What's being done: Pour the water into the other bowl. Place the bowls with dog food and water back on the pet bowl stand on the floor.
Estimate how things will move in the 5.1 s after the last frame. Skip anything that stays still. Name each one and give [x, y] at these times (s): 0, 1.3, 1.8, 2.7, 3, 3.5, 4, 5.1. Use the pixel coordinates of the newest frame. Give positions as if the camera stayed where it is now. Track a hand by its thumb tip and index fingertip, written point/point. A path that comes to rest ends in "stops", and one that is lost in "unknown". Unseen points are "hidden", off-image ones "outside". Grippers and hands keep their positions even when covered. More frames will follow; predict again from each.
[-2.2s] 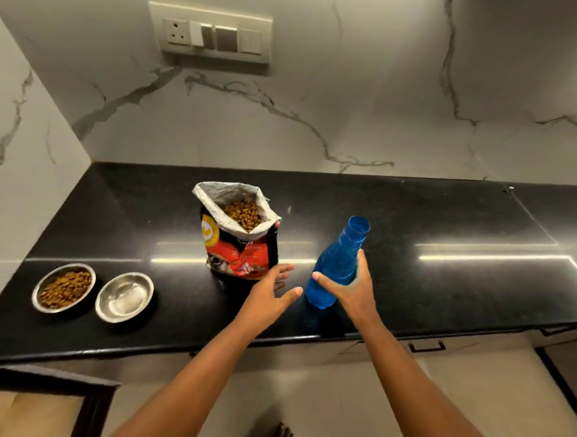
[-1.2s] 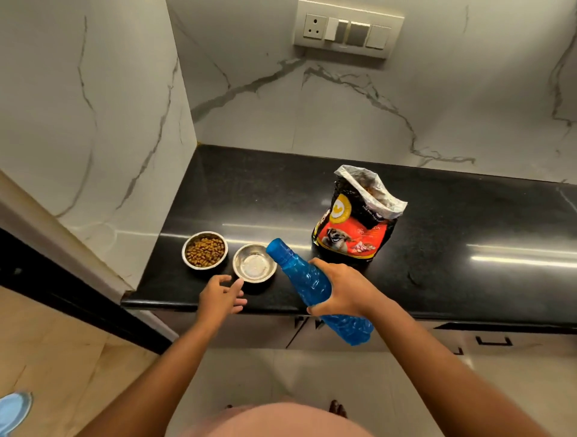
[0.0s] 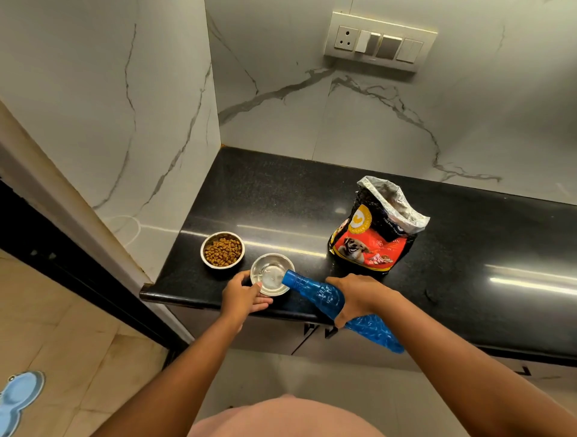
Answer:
blue plastic water bottle: [343, 311] [347, 310] [347, 306] [403, 262] [453, 268] [473, 263] [467, 271] [467, 271]
left hand: [259, 283]/[256, 273] [259, 285]/[255, 275] [259, 283]/[255, 273] [280, 256]/[283, 251] [354, 270]/[356, 265] [410, 278]/[407, 271] [405, 290]/[400, 279] [211, 263]/[204, 261]
right hand: [335, 325]/[326, 282] [340, 325]/[330, 285] [340, 320]/[329, 276] [386, 285]/[396, 243] [430, 281]/[451, 250] [454, 271]/[478, 247] [453, 314]/[466, 308] [289, 285]/[290, 278]

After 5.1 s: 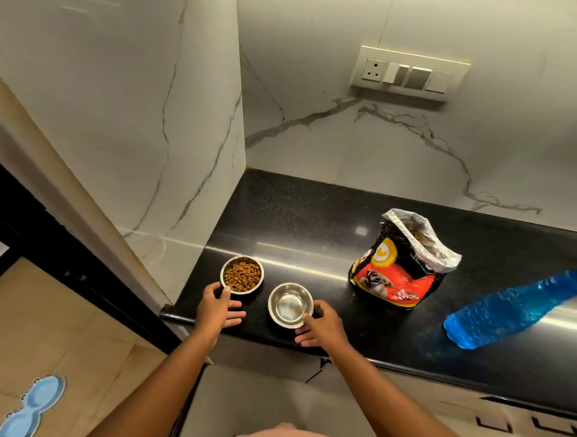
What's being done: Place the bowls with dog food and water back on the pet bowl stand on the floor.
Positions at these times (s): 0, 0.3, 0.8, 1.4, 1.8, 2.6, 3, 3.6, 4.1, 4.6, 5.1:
steel bowl of dog food: [242, 275] [241, 274] [223, 290] [156, 410] outside outside outside outside outside outside [8, 431]
steel water bowl: [290, 305] [289, 305] [281, 305] [223, 339] [140, 421] outside outside outside outside outside [37, 394]
left hand: [227, 288]/[221, 285] [227, 283]/[226, 275] [209, 304]/[207, 294] outside/[138, 435] outside outside outside outside outside outside outside
right hand: [305, 316]/[306, 308] [304, 315]/[303, 306] [300, 311]/[297, 298] [245, 336]/[237, 329] [160, 415]/[152, 402] outside outside outside outside [5, 381]/[6, 376] [43, 385]/[43, 380]

